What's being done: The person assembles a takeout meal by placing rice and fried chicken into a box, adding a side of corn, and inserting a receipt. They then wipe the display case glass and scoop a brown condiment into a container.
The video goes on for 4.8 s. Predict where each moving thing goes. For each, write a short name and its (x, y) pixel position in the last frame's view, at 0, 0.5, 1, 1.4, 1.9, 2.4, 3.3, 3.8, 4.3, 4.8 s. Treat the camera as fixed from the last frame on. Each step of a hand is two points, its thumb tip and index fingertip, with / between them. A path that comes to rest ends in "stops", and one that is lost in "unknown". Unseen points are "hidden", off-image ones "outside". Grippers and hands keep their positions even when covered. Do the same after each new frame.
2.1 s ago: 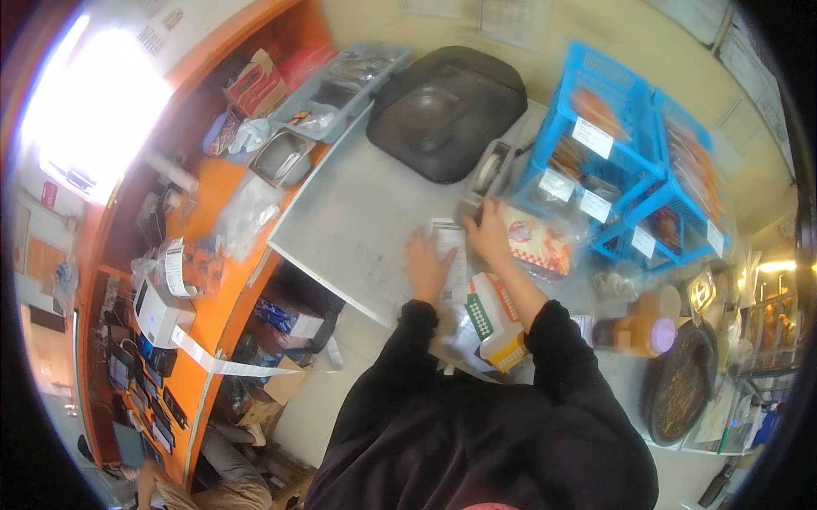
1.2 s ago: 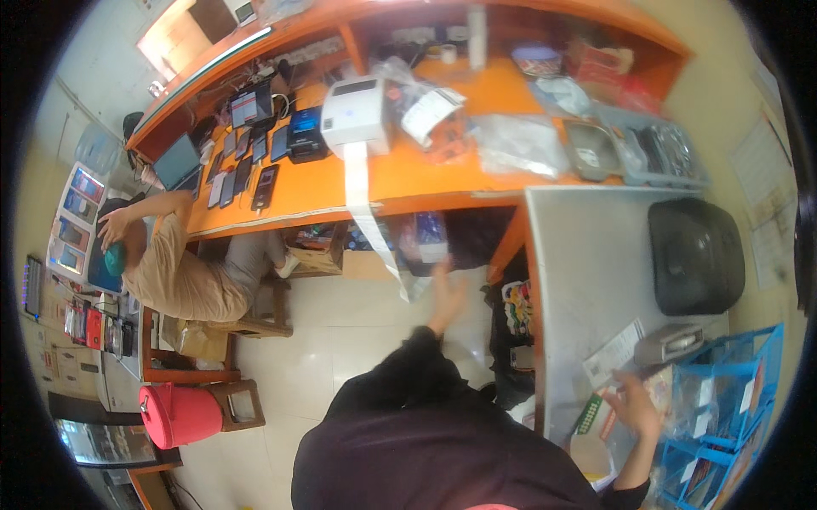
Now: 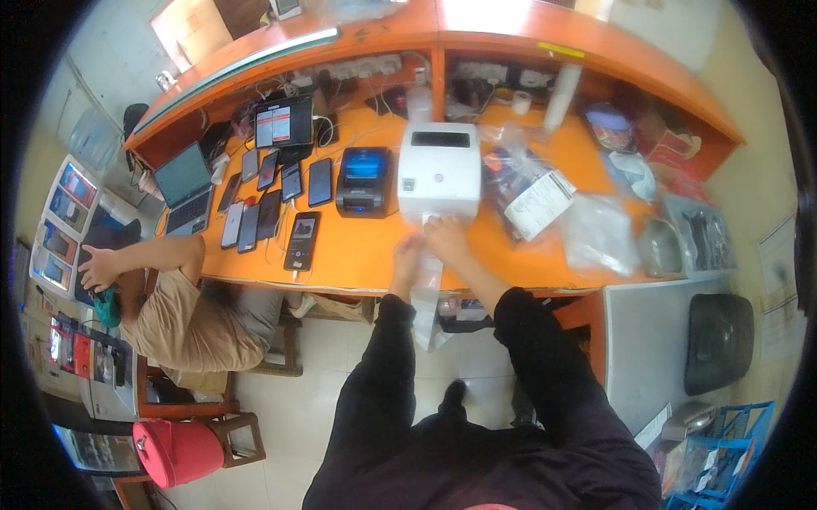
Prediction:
printed paper receipt: (654, 427) (654, 427) (654, 427) (654, 427) (640, 433) (679, 440) (687, 462) outside (649, 501) (653, 492)
small white label sticker: (431, 222) (471, 221) (540, 332) (614, 417) (625, 463) (682, 449) (684, 443) outside (673, 474) hidden
left hand: (419, 239)/(423, 233) (418, 240)/(416, 235) (528, 335)/(536, 313) (601, 396)/(616, 383) (649, 407)/(649, 395) (667, 422)/(672, 417) (676, 447)/(677, 445) (674, 490)/(695, 475) (685, 443)/(681, 445) (706, 428)/(702, 431)
right hand: (427, 238)/(426, 230) (481, 224)/(476, 226) (543, 348)/(553, 340) (615, 425)/(615, 425) (625, 474)/(623, 473) (676, 457)/(680, 453) (683, 451)/(687, 451) outside (667, 480)/(669, 477) (660, 483)/(667, 489)

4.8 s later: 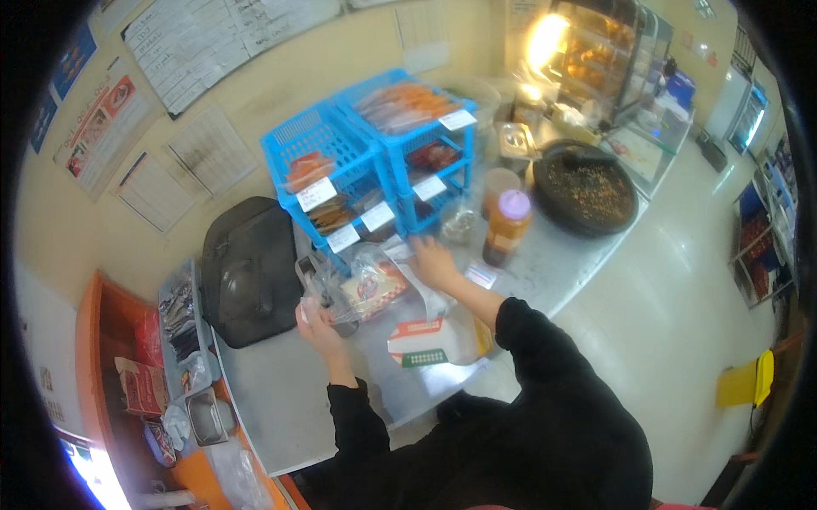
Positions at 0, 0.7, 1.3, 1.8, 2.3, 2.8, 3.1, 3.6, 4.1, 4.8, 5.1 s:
left hand: (310, 297)/(318, 296) (369, 330)/(365, 328) (471, 291)/(435, 275) (678, 259)/(681, 244) (672, 198)/(672, 190) (670, 179)/(670, 175) (680, 210)/(679, 210) (635, 259)/(630, 259) (605, 238)/(601, 238) (601, 237)/(598, 235) (608, 224)/(604, 222)
right hand: (412, 259)/(417, 235) (368, 297)/(364, 285) (575, 328)/(570, 320) (639, 319)/(638, 312) (646, 261)/(644, 255) (657, 311)/(657, 317) (666, 291)/(662, 299) (656, 294)/(660, 298) (650, 314)/(655, 313) (649, 314)/(653, 313) (649, 307)/(655, 307)

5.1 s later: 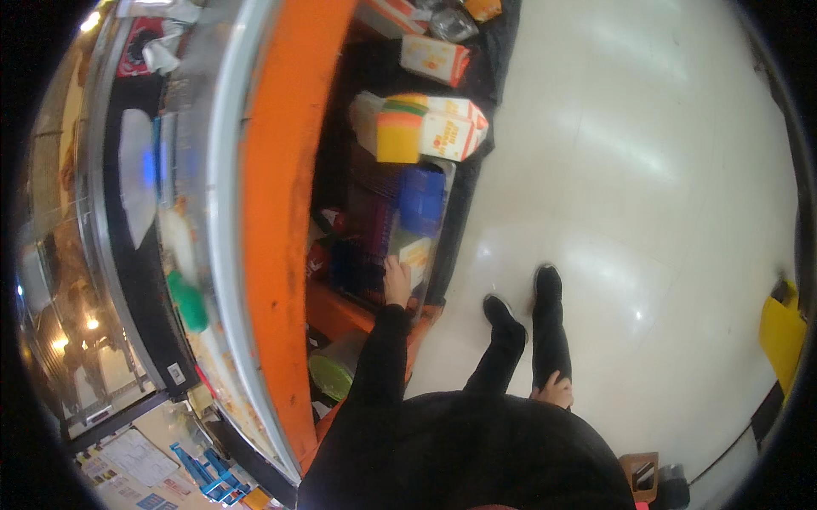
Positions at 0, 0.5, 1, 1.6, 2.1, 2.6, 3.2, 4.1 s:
yellow and white folding takeout box: (415, 259) (502, 354) (484, 374) (460, 381) (466, 405) (462, 410) (458, 424) (507, 370)
left hand: (403, 262)/(396, 259) (461, 353)/(455, 345) (441, 396)/(461, 368) (466, 421)/(455, 396) (449, 414)/(435, 351) (401, 405)/(433, 402) (420, 404)/(393, 373) (447, 261)/(426, 248)
right hand: (535, 390)/(560, 372) (537, 361)/(533, 349) (551, 346)/(543, 326) (513, 346)/(517, 315) (494, 402)/(491, 340) (516, 378)/(519, 330) (477, 400)/(489, 356) (523, 364)/(522, 360)

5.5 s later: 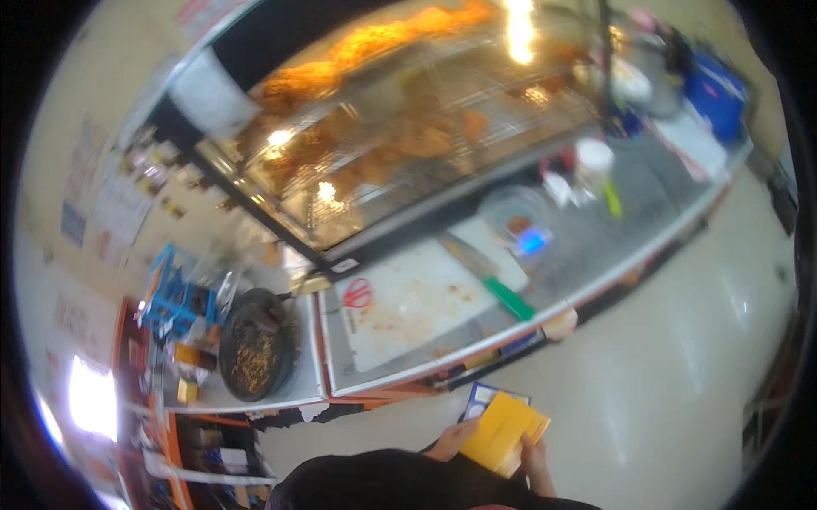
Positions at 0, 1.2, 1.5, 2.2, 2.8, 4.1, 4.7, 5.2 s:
yellow and white folding takeout box: (504, 433) (421, 396) (416, 393) (403, 352) (457, 342) (686, 173) (706, 142) (691, 138)
flat blue printed food carton: (485, 400) (346, 323) stops
left hand: (478, 433)/(483, 422) (408, 392)/(405, 371) (403, 392)/(399, 378) (393, 402)/(386, 344) (421, 375)/(420, 326) (680, 195)/(663, 166) (707, 152)/(689, 136) (698, 151)/(696, 146)
right hand: (521, 434)/(521, 423) (434, 390)/(443, 380) (425, 384)/(433, 366) (420, 367)/(429, 337) (523, 360)/(531, 346) (730, 141)/(728, 142) (733, 77)/(733, 71) (741, 53)/(745, 53)

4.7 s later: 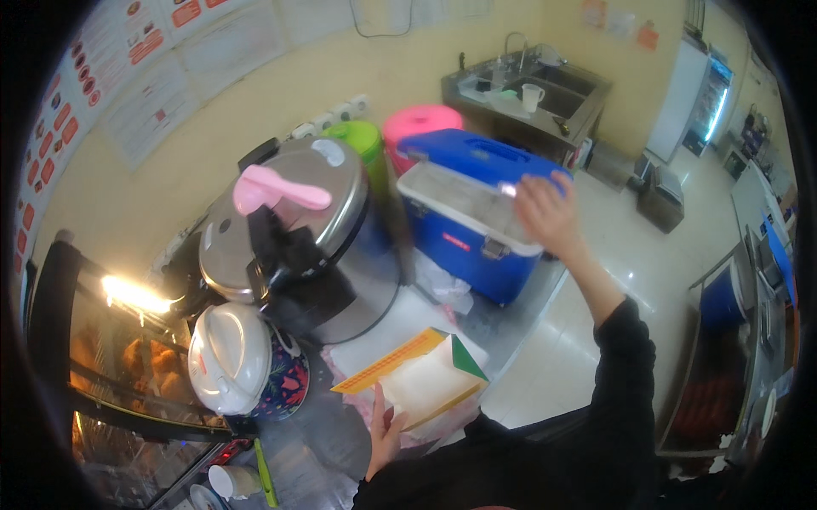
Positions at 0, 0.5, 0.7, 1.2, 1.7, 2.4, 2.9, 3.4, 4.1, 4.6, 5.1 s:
yellow and white folding takeout box: (419, 376) (413, 334) (413, 322) (399, 320) (408, 305) (404, 319) (386, 362) (346, 438) outside hidden hidden
blue cooler lid: (485, 158) (525, 121) (528, 113) (528, 113) (528, 113) (528, 113) (533, 111) hidden hidden hidden hidden
paper-wrapped rice portion: hidden hidden hidden hidden (480, 187) (424, 330) (398, 373) (366, 447) outside hidden hidden
paper-wrapped rice portion: hidden hidden hidden hidden (508, 186) (453, 319) (617, 98) (563, 166) (321, 403) outside hidden
left hand: (406, 414)/(378, 382) (412, 380)/(411, 368) (413, 376)/(407, 357) (415, 376)/(375, 348) (435, 356)/(385, 336) (439, 369)/(385, 359) (428, 386)/(389, 385) (398, 441)/(366, 445) outside unknown
right hand: (522, 197)/(523, 185) (573, 83)/(584, 80) (515, 148)/(506, 120) (479, 224)/(446, 213) (491, 225)/(496, 171) (447, 353)/(441, 296) (579, 116)/(583, 111) unknown

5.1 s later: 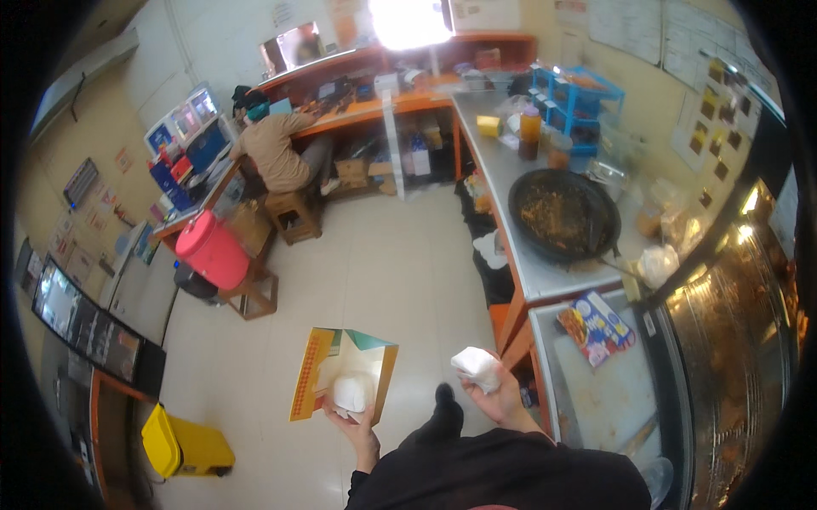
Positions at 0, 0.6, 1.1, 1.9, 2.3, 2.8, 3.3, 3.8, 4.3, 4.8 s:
yellow and white folding takeout box: (346, 376) (461, 181) (504, 154) stops
paper-wrapped rice portion: (352, 391) (455, 199) (500, 166) (503, 163) (501, 162) hidden hidden hidden hidden hidden
paper-wrapped rice portion: (477, 367) (498, 244) (512, 183) (512, 176) stops
left hand: (374, 406)/(326, 393) (465, 217)/(444, 198) (506, 181)/(494, 165) (484, 190)/(488, 185) (474, 191)/(479, 193) (454, 200)/(458, 203) (395, 169)/(398, 167) (377, 149)/(388, 139) (362, 158)/(383, 152) (377, 182)/(395, 188)
right hand: (496, 365)/(482, 352) (508, 238)/(504, 232) (522, 175)/(516, 175) (507, 181)/(524, 169) (505, 177)/(518, 169) (451, 185)/(450, 182) (410, 174)/(412, 172) (416, 170)/(421, 169) (396, 177)/(404, 175) (389, 220)/(400, 227)

